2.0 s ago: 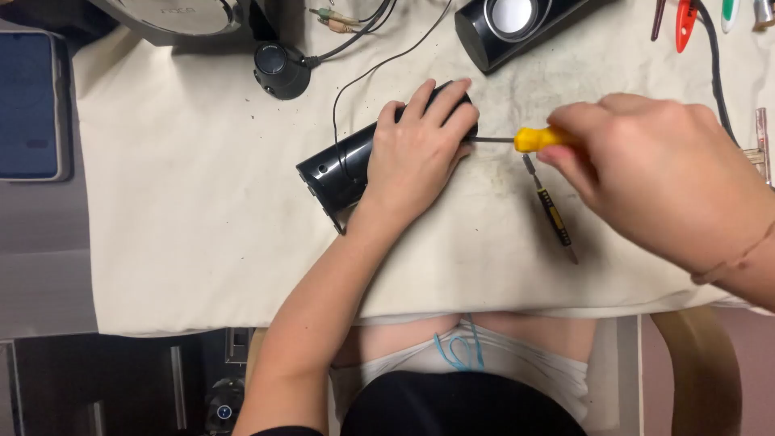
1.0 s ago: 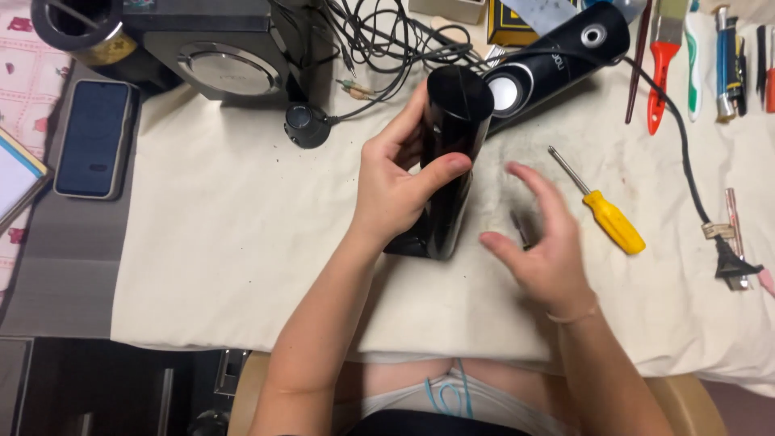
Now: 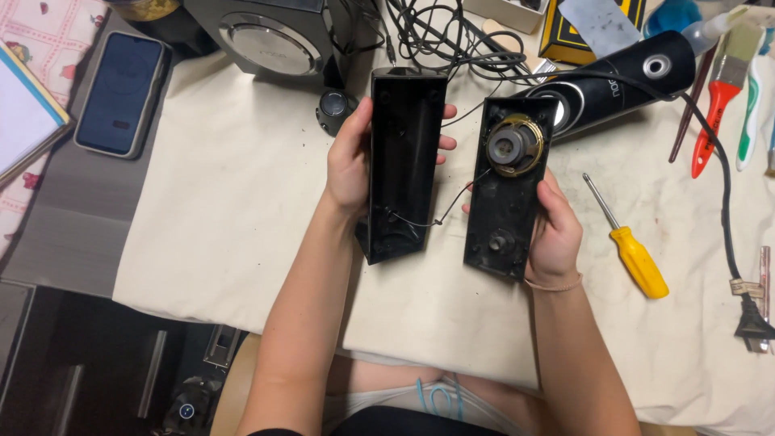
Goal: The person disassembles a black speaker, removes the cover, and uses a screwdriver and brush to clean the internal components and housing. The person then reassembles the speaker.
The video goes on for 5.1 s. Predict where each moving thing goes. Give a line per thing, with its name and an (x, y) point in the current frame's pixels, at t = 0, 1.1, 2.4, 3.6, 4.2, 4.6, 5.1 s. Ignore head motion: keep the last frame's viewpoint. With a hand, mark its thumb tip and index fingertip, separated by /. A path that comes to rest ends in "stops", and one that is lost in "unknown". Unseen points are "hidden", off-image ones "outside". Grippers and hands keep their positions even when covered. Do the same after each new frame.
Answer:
black curved speaker back shell: (404, 163) (363, 151) (398, 215) (420, 226) (614, 179) (648, 173) (640, 158)
black speaker front panel with driver: (509, 188) (496, 207) (503, 205) stops
left hand: (369, 96)/(435, 94) (297, 89)/(382, 74) (337, 227)/(324, 148) (384, 249)/(362, 175) (328, 235)/(338, 219) (378, 230)/(376, 234) (432, 225)/(433, 224)
right hand: (538, 184)/(512, 157) (533, 188)/(540, 166) (540, 289)/(551, 278) (497, 317)/(561, 255) (630, 235)/(568, 175) (644, 243)/(579, 167) (587, 264)/(560, 174)

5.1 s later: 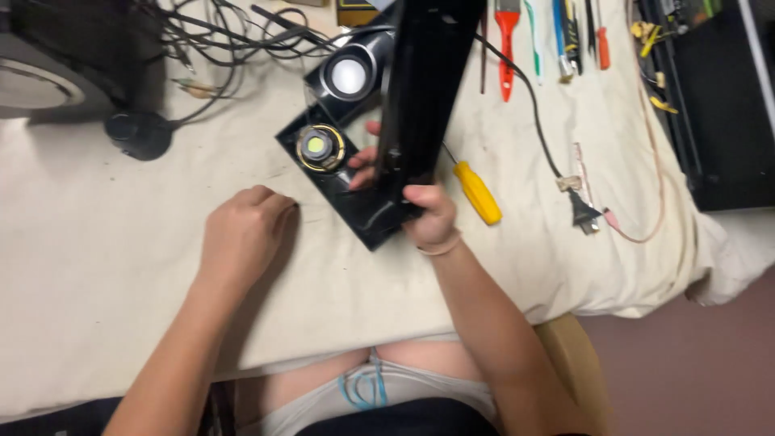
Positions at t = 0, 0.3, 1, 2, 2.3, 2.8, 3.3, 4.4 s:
black curved speaker back shell: (424, 91) (439, 122) (491, 225) (345, 153) (295, 176) (273, 169) (268, 162) (94, 207)
black speaker front panel with driver: (343, 176) (343, 176) (343, 176) (343, 176) (343, 176) (343, 176) (343, 176) (331, 199)
small black screw: (297, 205) (338, 173) (444, 91) (502, 135) stops
left hand: (286, 207)/(288, 206) (284, 201)/(292, 197) (443, 91)/(439, 95) (301, 126)/(368, 81) (202, 112)/(319, 120) (168, 101)/(263, 107) (160, 101)/(261, 100) (129, 259)/outside
right hand: (409, 201)/(372, 125) (398, 198)/(394, 128) (426, 225)/(443, 169) (323, 254)/(394, 153) (341, 225)/(329, 194) (343, 215)/(332, 193) (348, 213)/(335, 206) (361, 216)/(344, 204)

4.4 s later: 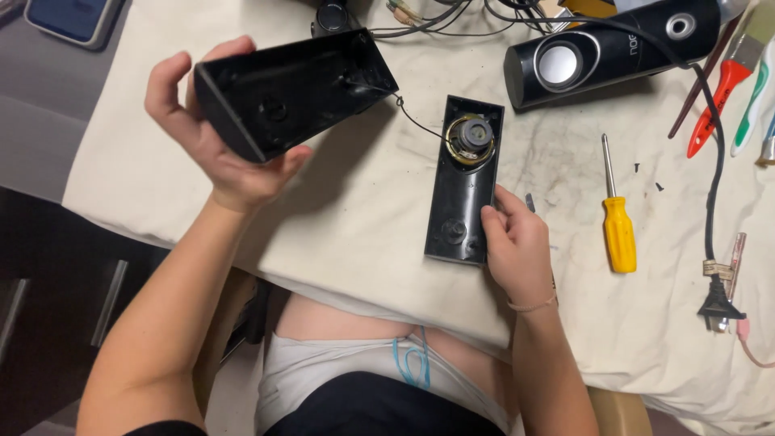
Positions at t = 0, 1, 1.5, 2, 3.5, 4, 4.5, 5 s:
black curved speaker back shell: (294, 94) (327, 101) stops
black speaker front panel with driver: (464, 180) (449, 172) (432, 159) (424, 178) (464, 166) (460, 156) stops
thin brush with clear pinkish handle: (734, 279) (734, 279) (729, 278) hidden (565, 214) (563, 197) (558, 196) (565, 195)
left hand: (304, 157)/(184, 63) (428, 241)/(419, 157) (401, 225)/(373, 155) (361, 220)/(370, 150) (407, 210)/(419, 140) (405, 196)/(416, 126) stops
right hand: (490, 210)/(474, 191) (660, 279)/(667, 269) (748, 273)/(739, 285) unknown

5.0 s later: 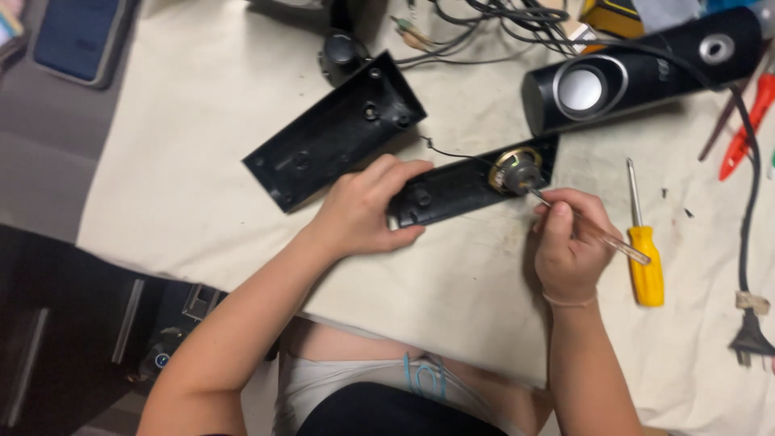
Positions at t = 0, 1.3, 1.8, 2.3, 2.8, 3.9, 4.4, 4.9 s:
black speaker front panel with driver: (472, 183) (476, 181) (483, 189) stops
thin brush with clear pinkish handle: (590, 226) (580, 229) (623, 235) (614, 217) (625, 211) (633, 205) (633, 204) (613, 206)
left hand: (418, 230)/(431, 166) (417, 222)/(444, 172) (421, 220)/(449, 183) (423, 221)/(455, 189) stops
right hand: (562, 200)/(547, 194) (541, 194)/(538, 189) (591, 209)/(569, 203) (575, 196)/(553, 203) (584, 190)/(564, 196) (591, 182)/(568, 189) (590, 177)/(567, 186) (573, 177)/(551, 183)

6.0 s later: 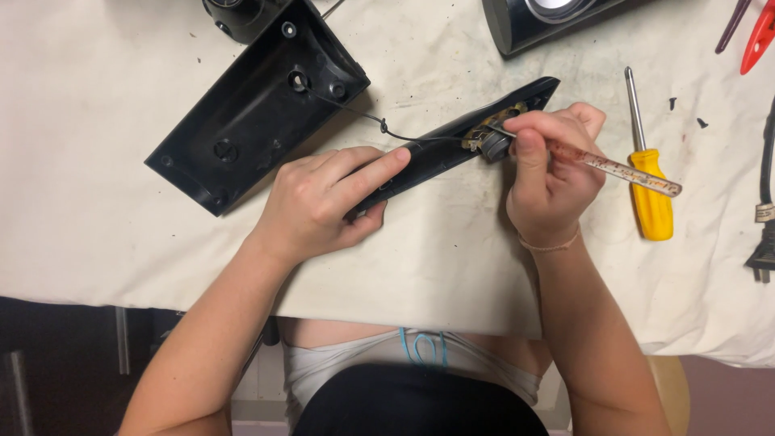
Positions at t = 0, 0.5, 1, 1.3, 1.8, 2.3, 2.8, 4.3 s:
thin brush with clear pinkish handle: (581, 157) (602, 150) (615, 136) (617, 131) (609, 132) (626, 146) (624, 147) (566, 175)
left hand: (383, 194)/(407, 155) (383, 194)/(406, 153) (382, 193)/(405, 153) (383, 194)/(406, 150) (387, 197)/(396, 138) (386, 194)/(402, 145) (384, 194)/(402, 146) (399, 226)/(381, 137)
right hand: (521, 126)/(505, 125) (541, 118)/(518, 114) (567, 98)/(539, 105) (567, 98)/(542, 107) (560, 104)/(536, 113) (579, 117)/(544, 126) (573, 120)/(540, 134) (511, 140)/(500, 142)

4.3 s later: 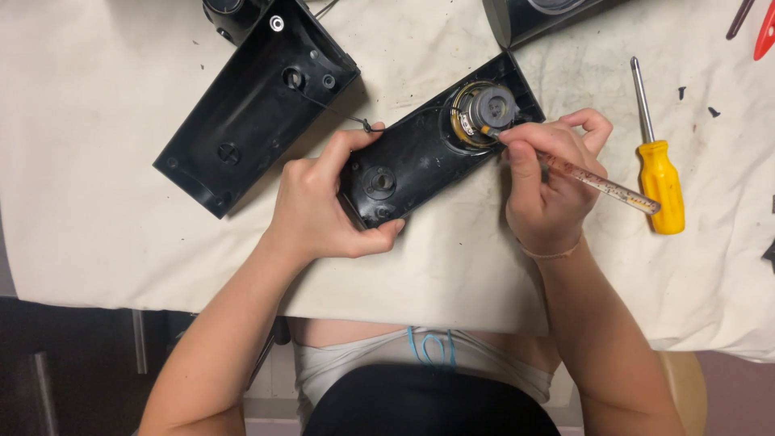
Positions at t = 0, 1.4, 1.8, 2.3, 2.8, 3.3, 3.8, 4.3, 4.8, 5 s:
thin brush with clear pinkish handle: (569, 170) (597, 154) (612, 147) (574, 168) (565, 169) (588, 148) (584, 150) (563, 160) (541, 175) (547, 177)
left hand: (401, 225)/(381, 137) (403, 205)/(398, 139) (402, 211)/(395, 142) (395, 214)/(377, 130) (393, 212)/(374, 131) (393, 214)/(373, 130) (394, 216)/(375, 130) (397, 218)/(377, 129) (403, 221)/(383, 131) (403, 222)/(385, 132)
right hand: (512, 135)/(501, 138) (559, 125)/(533, 127) (570, 128)/(539, 130) (539, 141)/(523, 131) (530, 134)/(515, 129) (545, 121)/(524, 124) (543, 122)/(522, 124) (516, 136)/(499, 146) (490, 143)/(481, 148) (497, 144)/(488, 147)

